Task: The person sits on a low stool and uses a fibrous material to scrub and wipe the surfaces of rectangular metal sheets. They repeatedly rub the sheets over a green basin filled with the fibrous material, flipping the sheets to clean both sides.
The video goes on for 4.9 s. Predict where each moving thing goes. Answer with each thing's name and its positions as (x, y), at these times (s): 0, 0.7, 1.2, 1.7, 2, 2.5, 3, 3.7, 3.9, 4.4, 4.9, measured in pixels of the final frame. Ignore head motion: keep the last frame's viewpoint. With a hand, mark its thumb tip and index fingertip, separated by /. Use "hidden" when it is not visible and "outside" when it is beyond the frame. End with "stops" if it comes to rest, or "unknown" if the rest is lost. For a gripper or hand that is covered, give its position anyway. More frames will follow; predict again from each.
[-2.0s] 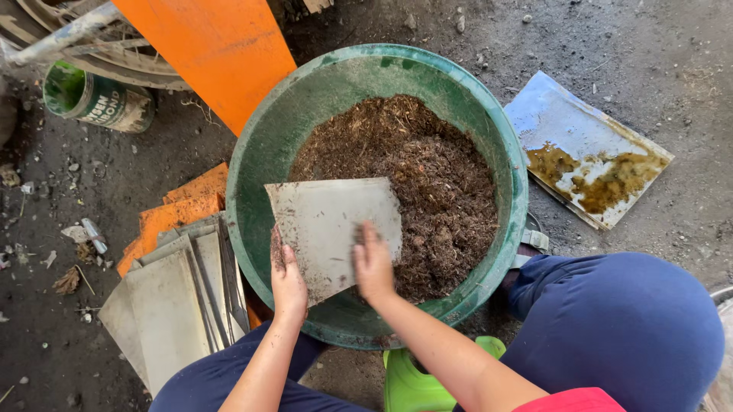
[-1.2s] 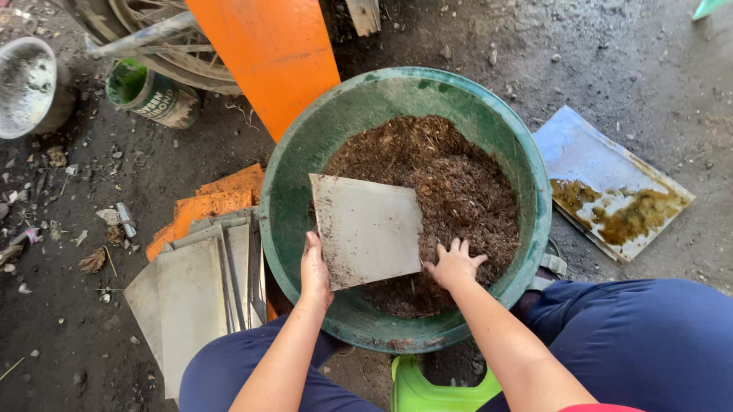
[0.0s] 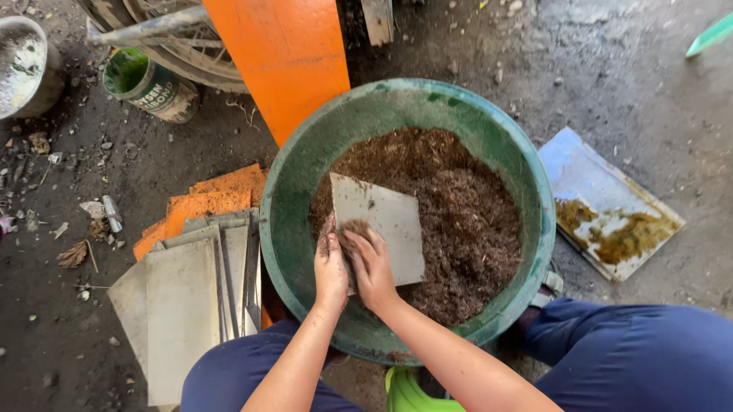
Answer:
gray metal sheet: (378, 227) (384, 247) (371, 265) (354, 244) (335, 236) (405, 245) (396, 274) (375, 251) (366, 249) (356, 261) (372, 253)
handful of brown fiber: (355, 232) (428, 260) hidden hidden hidden hidden (463, 246) (428, 259) (406, 249) (424, 271) (453, 250)
left hand: (331, 234)/(338, 222) (365, 257)/(353, 238) (330, 291)/(320, 270) (303, 281)/(289, 256) (299, 267)/(280, 245) (369, 280)/(365, 246) (345, 265)/(352, 239) (343, 231)/(339, 213) (340, 232)/(335, 213) (315, 238)/(308, 222) (311, 256)/(327, 250)
right hand: (357, 255)/(352, 238) (417, 258)/(420, 248) (439, 225)/(438, 210) (443, 220)/(445, 210) (415, 260)/(416, 242) (438, 315)/(428, 303) (459, 275)/(461, 228) (419, 268)/(425, 244) (399, 258)/(401, 233) (418, 283)/(417, 256) (455, 258)/(451, 233)

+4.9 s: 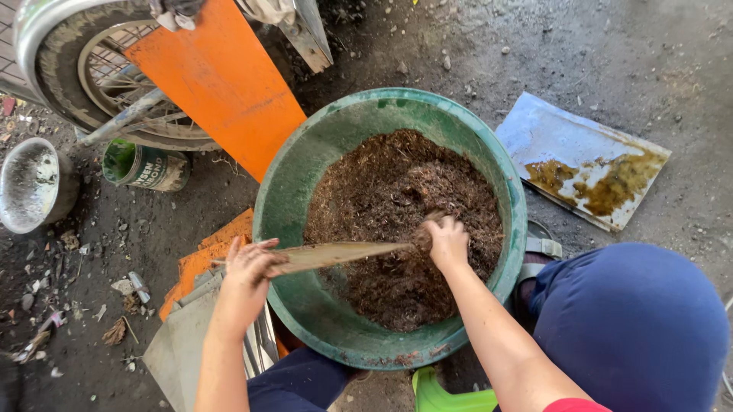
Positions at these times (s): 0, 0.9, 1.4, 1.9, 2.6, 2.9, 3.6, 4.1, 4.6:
gray metal sheet: (326, 255) (330, 283) (343, 270) (340, 243) (311, 238) (319, 258) (316, 264) (327, 247) (331, 240)
handful of brown fiber: (427, 233) (425, 242) (350, 297) (359, 254) (322, 240) (301, 192) (301, 219) (346, 205) hidden
left hand: (270, 272)/(282, 263) (298, 285)/(276, 258) (305, 275)/(315, 270) (293, 238)/(304, 239) (285, 236)/(304, 231) (286, 243)/(305, 232) (280, 246)/(297, 238) (285, 244)/(293, 246) (280, 242)/(292, 244)
right hand: (431, 241)/(421, 218) (411, 270)/(422, 225) (337, 308)/(341, 269) (351, 255)/(364, 244) (312, 249)/(327, 227) (303, 206)/(311, 184) (295, 223)/(301, 206) (347, 207)/(343, 197) (391, 204)/(380, 187)

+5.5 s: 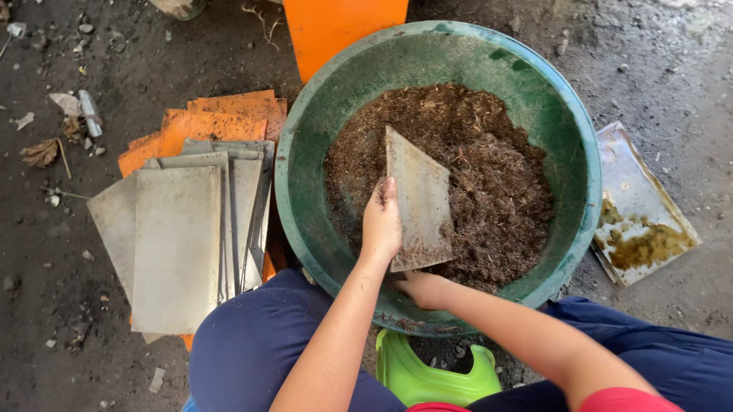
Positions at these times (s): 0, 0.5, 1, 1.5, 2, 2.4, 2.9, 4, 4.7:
gray metal sheet: (417, 204) (418, 205) (419, 219) (429, 211) (430, 215) (438, 215) (422, 220) (396, 275) (369, 275)
handful of brown fiber: hidden hidden (469, 294) (426, 240) (422, 239) (425, 227) hidden hidden hidden
left hand: (391, 181)/(394, 178) (396, 183)/(395, 181) (391, 196)/(393, 195) (397, 203)/(400, 201) (385, 205)/(381, 199) (376, 208)/(383, 178) (361, 204)/(373, 182) (360, 325)/(344, 294) (329, 336)/(313, 301)
right hand: (411, 295)/(394, 285) (394, 289)/(401, 278) (457, 283)/(453, 272) (416, 257)/(424, 236) (423, 257)/(422, 236) (418, 251)/(418, 222) (448, 265)/(437, 244) (500, 214)/(492, 196) (493, 202)/(487, 184)

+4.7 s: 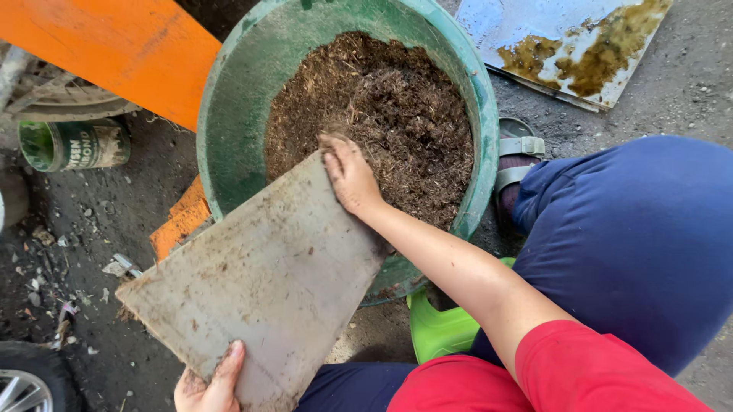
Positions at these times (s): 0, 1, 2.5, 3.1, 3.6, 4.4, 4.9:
gray metal sheet: (263, 280) (207, 263) (144, 242) (316, 230) (306, 210) (316, 220) (323, 219)
handful of brown fiber: hidden hidden hidden (307, 227) (338, 149) (394, 169) (288, 207)
left hand: (237, 349)/(219, 330) (160, 337)/(146, 318) (103, 276)/(73, 266) (277, 248)/(261, 232) (283, 231)/(259, 222) (279, 248)/(279, 233) (281, 246)/(285, 232)
right hand: (326, 152)/(323, 136) (295, 219)/(292, 185) (372, 221)/(359, 219) (296, 237)/(289, 208) (317, 154)/(331, 140) (389, 159)/(401, 151) (292, 205)/(282, 193)

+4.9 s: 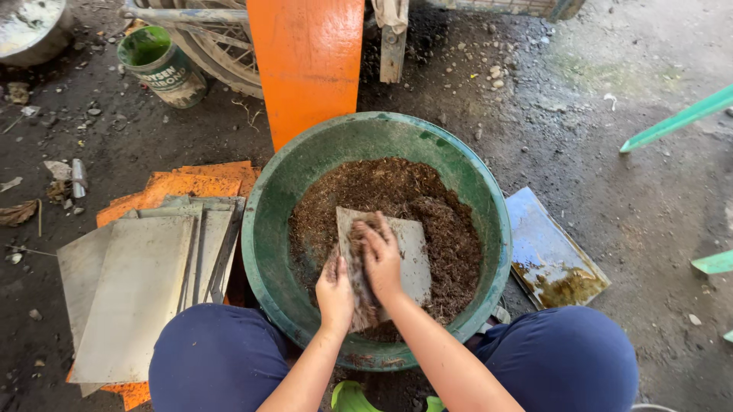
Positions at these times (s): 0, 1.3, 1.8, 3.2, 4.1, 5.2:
gray metal sheet: (384, 263) (388, 246) (388, 249) (117, 262) (130, 275) (130, 275)
handful of brown fiber: (362, 238) (372, 257) hidden hidden hidden hidden
left hand: (342, 259)/(344, 253) (338, 245)/(339, 237) (367, 269)/(365, 270) (68, 323)/(51, 324) (356, 262)/(315, 233) (338, 284)/(323, 270)
right hand: (368, 239)/(365, 227) (363, 260)/(364, 247) (402, 270)/(404, 261) (417, 268)/(414, 261) (403, 259)/(404, 246) (560, 290)/(559, 300)

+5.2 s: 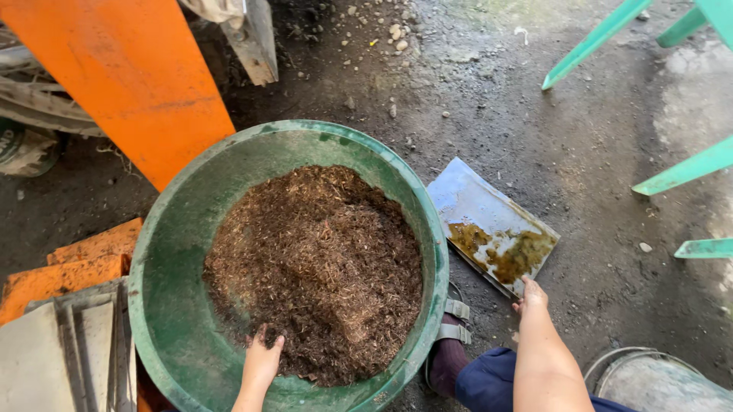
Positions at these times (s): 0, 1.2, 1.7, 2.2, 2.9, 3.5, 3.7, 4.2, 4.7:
grease-stained metal sheet: (493, 227) (512, 189) (457, 187) (284, 305) (304, 286) (276, 309) (262, 317) (251, 317) (257, 309)
left hand: (283, 336)/(264, 323) (144, 301)/(122, 269) (182, 324)/(166, 282) (147, 340)/(126, 291) (160, 339)/(142, 289) (125, 371)/(79, 319) (82, 371)/(32, 326) (91, 354)/(52, 311) (120, 353)/(97, 305)
right hand: (520, 265)/(522, 274) (575, 184)/(587, 186) (610, 183)/(614, 187) (374, 291)/(375, 275) (494, 258)/(499, 249) (379, 269)/(393, 267) (377, 266)/(386, 274) (382, 259)/(385, 271) (382, 246)/(382, 259)

